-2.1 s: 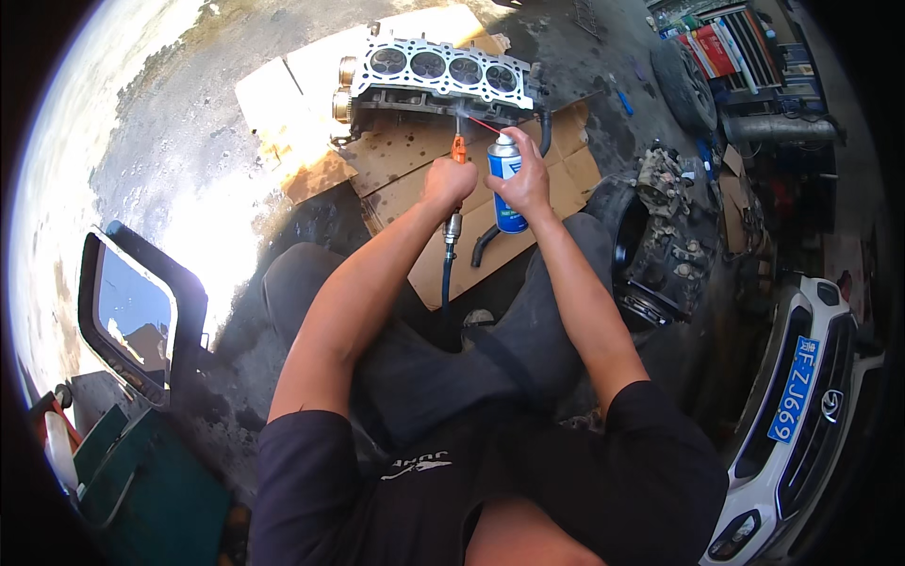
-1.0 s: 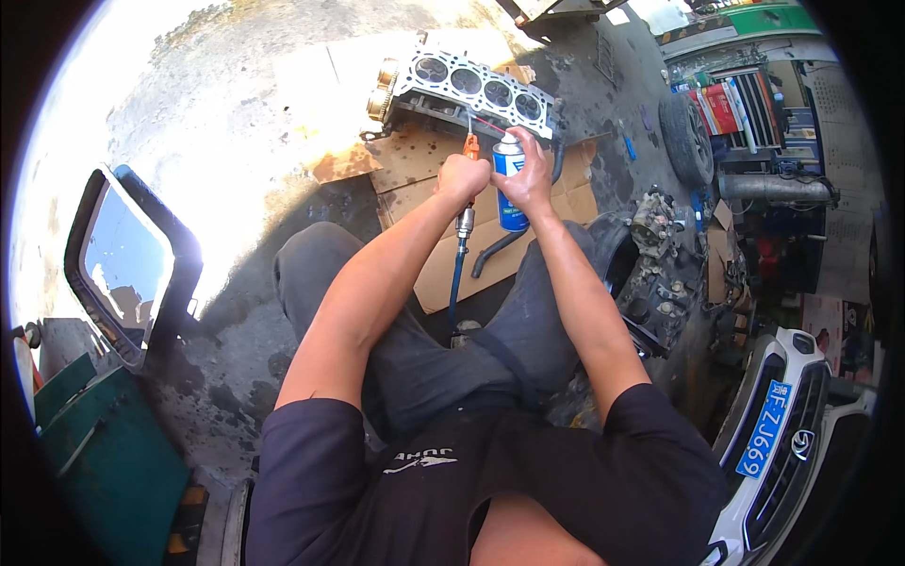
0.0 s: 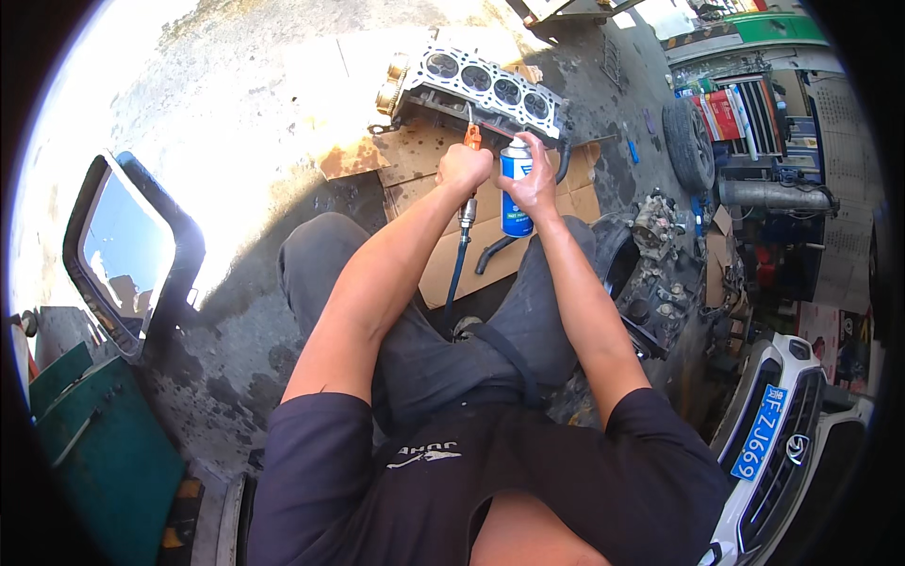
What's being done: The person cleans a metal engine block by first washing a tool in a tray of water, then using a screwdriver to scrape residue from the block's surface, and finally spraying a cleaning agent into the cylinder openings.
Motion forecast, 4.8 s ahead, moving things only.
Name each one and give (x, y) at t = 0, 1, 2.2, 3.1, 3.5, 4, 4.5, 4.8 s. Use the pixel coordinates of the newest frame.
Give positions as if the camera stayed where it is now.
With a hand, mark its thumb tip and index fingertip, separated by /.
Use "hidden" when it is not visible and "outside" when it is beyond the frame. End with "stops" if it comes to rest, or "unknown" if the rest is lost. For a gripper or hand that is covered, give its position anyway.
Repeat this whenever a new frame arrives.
blue aerosol spray can: (516, 190) (494, 158) (489, 161) (515, 181) (523, 192) (482, 181) (494, 163) (498, 158)
orange air blow gun with hose: (471, 150) (447, 140) (442, 151) (462, 157) (474, 162) (442, 150) (450, 156) (440, 147)
left hand: (480, 159)/(475, 169) (459, 147)/(454, 156) (456, 162)/(446, 166) (464, 170)/(456, 175) (475, 178)/(466, 178) (450, 161)/(440, 163) (454, 164)/(447, 170) (445, 151)/(438, 158)
right hand: (500, 175)/(519, 134) (474, 145)/(491, 98) (470, 155)/(473, 107) (499, 166)/(510, 120) (510, 170)/(540, 134) (464, 170)/(484, 126) (475, 155)/(485, 106) (478, 150)/(479, 102)

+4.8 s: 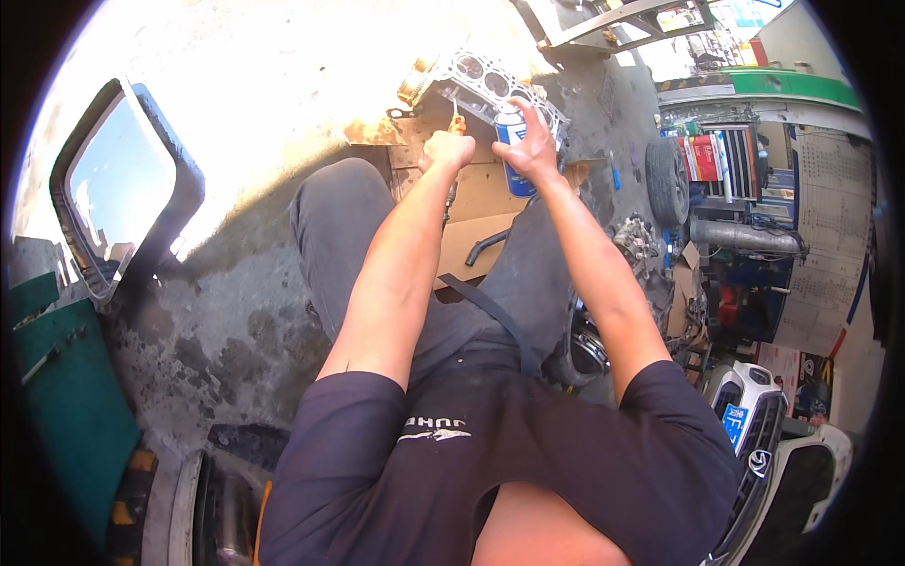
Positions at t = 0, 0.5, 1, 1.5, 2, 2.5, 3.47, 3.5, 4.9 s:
blue aerosol spray can: (515, 151) (536, 154) (558, 171) (562, 225) (561, 219) (556, 215) (553, 201) (551, 200) (514, 181)
orange air blow gun with hose: (455, 137) (438, 128) (456, 147) (495, 173) (494, 168) (492, 167) (480, 160) (479, 159) (442, 152)
left hand: (461, 141)/(450, 147) (446, 133)/(442, 142) (466, 158)/(455, 162) (494, 181)/(482, 184) (495, 177)/(483, 180) (493, 174)/(481, 177) (482, 169)/(470, 170) (482, 169)/(469, 170) (452, 158)/(439, 161)
right hand: (498, 142)/(507, 101) (521, 139)/(544, 96) (544, 159)/(568, 125) (556, 206)/(584, 187) (556, 200)/(584, 184) (548, 196)/(576, 177) (547, 185)/(575, 167) (547, 185)/(575, 166) (505, 172)/(521, 139)

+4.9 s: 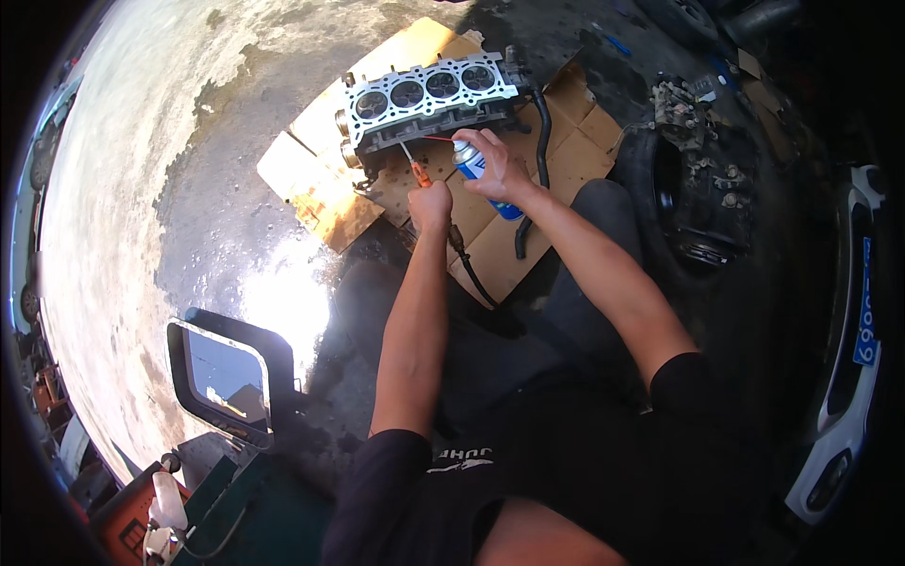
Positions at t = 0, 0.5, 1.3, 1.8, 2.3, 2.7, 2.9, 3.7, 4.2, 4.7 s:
blue aerosol spray can: (486, 180) (434, 182) (440, 159) (439, 147) (467, 133) (455, 136) (447, 139) (421, 147) (455, 136) (446, 129)
orange air blow gun with hose: (426, 185) (389, 209) (391, 182) (345, 172) (365, 119) (359, 137) (356, 150) (345, 194) (368, 162) (337, 167)
left hand: (436, 186)/(432, 192) (399, 200)/(406, 199) (405, 168)/(406, 179) (363, 176)/(364, 186) (377, 127)/(370, 134) (400, 96)/(394, 102) (412, 108)/(408, 119) (361, 190)/(362, 207) (390, 160)/(388, 176) (352, 160)/(358, 173)
right hand: (472, 178)/(461, 136) (418, 186)/(395, 144) (421, 164)/(400, 124) (423, 159)/(399, 120) (440, 118)/(431, 76) (460, 83)/(463, 45) (483, 75)/(497, 32) (410, 147)/(389, 111) (439, 142)/(418, 104) (429, 129)/(413, 89)

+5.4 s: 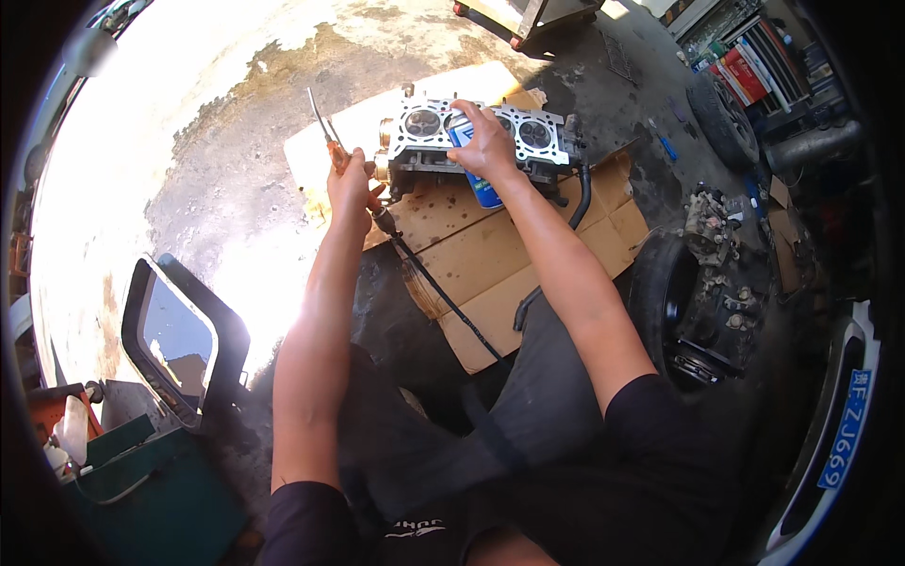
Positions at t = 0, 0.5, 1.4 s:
blue aerosol spray can: (474, 160) (458, 157) (489, 175)
orange air blow gun with hose: (342, 164) (339, 164) (365, 165)
left hand: (358, 151)/(359, 159) (353, 149)/(356, 159) (381, 167)/(375, 179)
right hand: (453, 151)/(455, 107) (438, 150)/(437, 107) (469, 173)/(465, 126)

